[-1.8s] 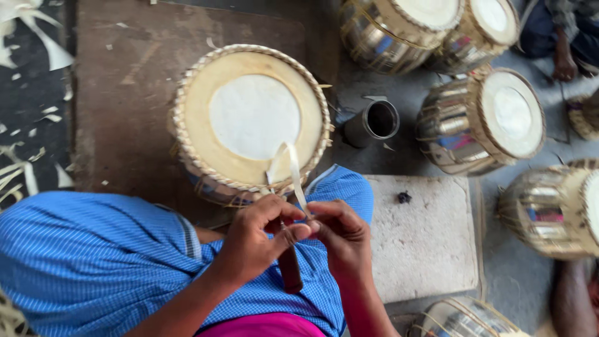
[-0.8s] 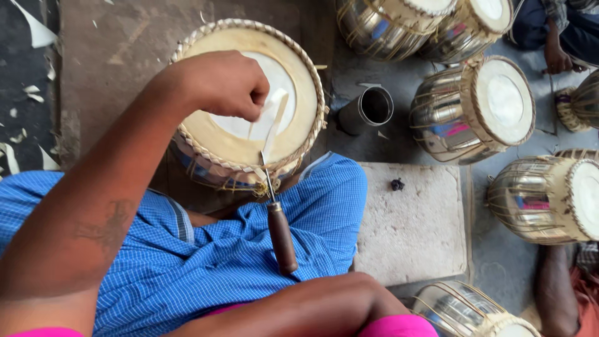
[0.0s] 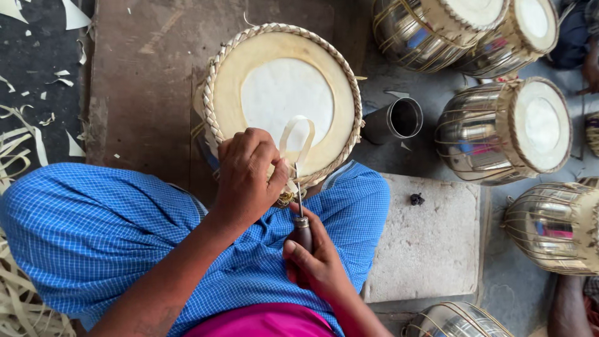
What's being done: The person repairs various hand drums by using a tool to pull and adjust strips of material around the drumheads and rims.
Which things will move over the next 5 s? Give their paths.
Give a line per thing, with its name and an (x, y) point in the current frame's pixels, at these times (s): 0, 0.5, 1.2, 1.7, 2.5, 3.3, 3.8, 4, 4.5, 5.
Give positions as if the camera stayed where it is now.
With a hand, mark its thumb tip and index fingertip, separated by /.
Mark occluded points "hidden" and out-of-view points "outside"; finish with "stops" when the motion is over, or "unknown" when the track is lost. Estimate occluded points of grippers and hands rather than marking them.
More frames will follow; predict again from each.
steel hand drum with braided rim: (279, 108) (279, 109) (278, 108) (281, 110) (283, 108) (271, 90) (253, 109) (251, 107) (249, 103) (250, 99)
awl with wooden handle: (302, 229) (300, 230) (300, 230) (328, 272) (276, 228) (266, 235) (318, 179) (311, 163) (321, 148) (303, 139)
pale rawhide strip: (299, 122) (298, 120) (304, 131) (304, 147) (315, 228) (285, 153) (267, 45) (255, 29) (264, 16) (304, 51)
left hand: (284, 160)/(275, 158) (284, 158)/(276, 159) (290, 164)/(284, 161) (282, 177)/(278, 174) (265, 189)/(287, 170) (268, 134)/(272, 122) (271, 61)/(246, 76) (272, 62)/(245, 74) (284, 101)/(259, 79) (296, 106)/(275, 98)
right hand: (285, 242)/(294, 204) (283, 241)/(290, 206) (286, 241)/(284, 206) (329, 296)/(315, 263) (380, 231)/(360, 225) (271, 236)/(261, 222) (320, 200)/(327, 168) (309, 180)/(318, 147) (316, 168)/(322, 130) (311, 152)/(312, 126)

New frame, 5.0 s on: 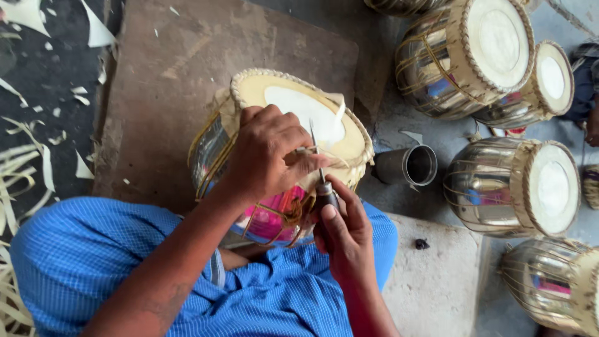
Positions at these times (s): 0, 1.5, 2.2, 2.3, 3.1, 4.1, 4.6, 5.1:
steel hand drum with braided rim: (281, 154) (288, 191) (274, 187) (274, 186) (268, 181) (271, 160) (295, 160) (284, 172)
awl with wooden handle: (326, 192) (301, 239) (305, 281) (305, 281) (305, 281) (314, 213) (318, 259) (331, 183)
pale rawhide strip: (339, 108) (329, 170) (311, 161) (312, 162) (313, 161) (302, 113) (365, 117) (324, 118)
left hand: (324, 161)/(303, 149) (312, 225)/(303, 210) (296, 250)/(300, 237) (296, 251)/(296, 240) (295, 234)/(285, 229) (300, 161)/(291, 138) (352, 136)/(354, 132) (310, 171)/(315, 155)
right hand: (332, 205)/(333, 175) (285, 259)/(304, 230) (305, 244)/(311, 239) (304, 241)/(311, 238) (322, 226)/(321, 220) (308, 229)/(314, 184) (308, 255)/(306, 244) (311, 182)/(328, 175)

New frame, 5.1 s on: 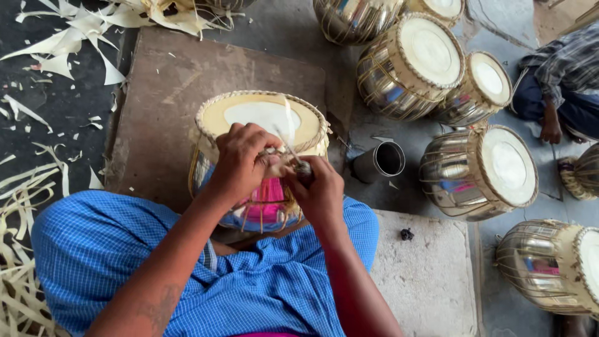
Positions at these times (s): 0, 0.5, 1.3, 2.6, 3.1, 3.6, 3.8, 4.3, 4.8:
steel hand drum with braided rim: (260, 159) (262, 156) (260, 155) (259, 156) (261, 155) (253, 150) (258, 163) (251, 167) (252, 169)
awl with wooden handle: (301, 167) (295, 170) (313, 205) (291, 179) (283, 197) (278, 241) stops
pale rawhide strip: (287, 112) (295, 114) (280, 115) (267, 111) (268, 105) (296, 147) (289, 268) (293, 246) (256, 219)
left hand: (282, 158)/(283, 143) (286, 155)/(291, 148) (298, 169)/(270, 141) (283, 148)/(271, 137) (286, 151)/(273, 142) (270, 204)/(272, 202) (271, 233)/(274, 227) (264, 217)/(257, 215) (275, 254)/(277, 239)
right hand: (287, 172)/(301, 166) (285, 184)/(298, 168) (307, 222)/(315, 193) (277, 210)/(298, 171) (271, 216)/(289, 185) (310, 215)/(287, 224) (282, 243)/(271, 246) (319, 275)/(315, 271) (280, 263)/(277, 253)

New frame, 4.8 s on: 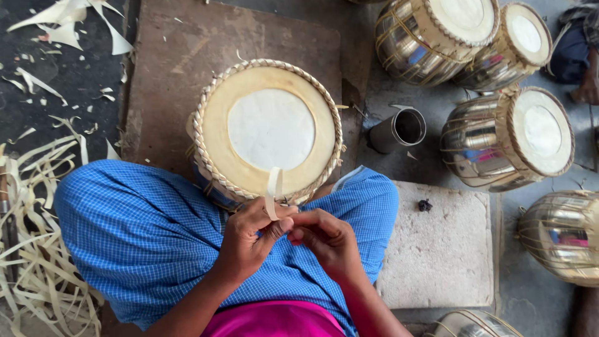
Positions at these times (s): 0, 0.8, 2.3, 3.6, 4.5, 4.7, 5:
steel hand drum with braided rim: (267, 136) (265, 135) (265, 133) (265, 99) (272, 97) (275, 112) (266, 135)
awl with wooden handle: (294, 209) (294, 209) (294, 209) (311, 122) (313, 185) (406, 185) (414, 177)
pale rawhide strip: (272, 187) (270, 187) (290, 186) (304, 99) (300, 154) (288, 219) (288, 219)
left hand: (292, 222)/(294, 207) (282, 209)/(282, 203) (291, 208)/(289, 201) (295, 109)/(301, 100) (297, 111)/(299, 106) (287, 157)/(290, 130) (264, 206)/(266, 196)
right hand: (297, 231)/(294, 221) (312, 209)/(323, 187) (306, 202)/(312, 185) (296, 125)/(306, 121) (299, 192)/(310, 190) (381, 198)/(371, 188) (406, 193)/(422, 178)

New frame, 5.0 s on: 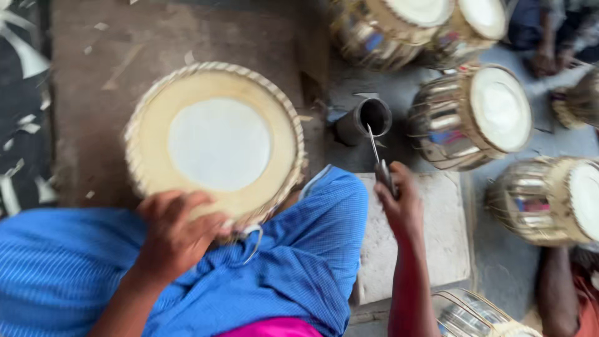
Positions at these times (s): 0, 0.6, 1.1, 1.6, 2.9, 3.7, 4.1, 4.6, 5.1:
awl with wooden handle: (382, 170) (390, 112) (360, 151) (194, 169) (277, 150) (251, 168) stops
pale rawhide strip: hidden hidden hidden hidden hidden outside (228, 248) (314, 232) (306, 247)
left hand: (225, 229)/(225, 219) (228, 212)/(221, 195) (227, 217)/(225, 197) (228, 218)/(225, 194) (25, 221)/(27, 212) outside (212, 288)/(210, 286) (282, 285)/(279, 277) (317, 242)/(319, 227)
right hand: (375, 187)/(390, 169) (384, 109)/(393, 97) (434, 124)/(407, 117) (309, 135)/(281, 135) (321, 95)/(305, 87) (254, 202)/(248, 194) (232, 225)/(227, 210) (337, 195)/(334, 179) (305, 254)/(298, 254)

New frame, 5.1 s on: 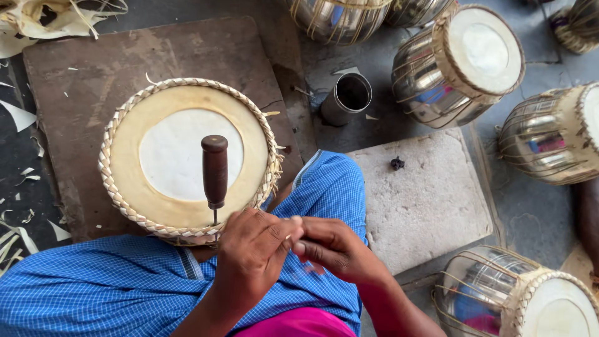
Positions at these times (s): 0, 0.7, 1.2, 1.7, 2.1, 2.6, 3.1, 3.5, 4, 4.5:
pale rawhide strip: (292, 239) (360, 154) (378, 96) (373, 96) (361, 134) (323, 175) (329, 227) (333, 254) (342, 217) (251, 279)
left hand: (300, 232)/(297, 216) (237, 229)/(233, 233) (238, 267)/(234, 270) (302, 255)/(292, 258) (361, 143)/(351, 140) (315, 126)/(305, 134) (329, 183)/(321, 188) (331, 202)/(318, 198) (318, 251)/(314, 253) (264, 289)/(260, 265)
right hand: (296, 246)/(290, 247) (363, 151)/(351, 153) (338, 89)/(339, 89) (374, 102)/(374, 94) (366, 161)/(365, 154) (344, 219)/(332, 222) (387, 223)/(360, 179) (339, 230)/(344, 206) (372, 185)/(371, 188) (262, 280)/(261, 276)

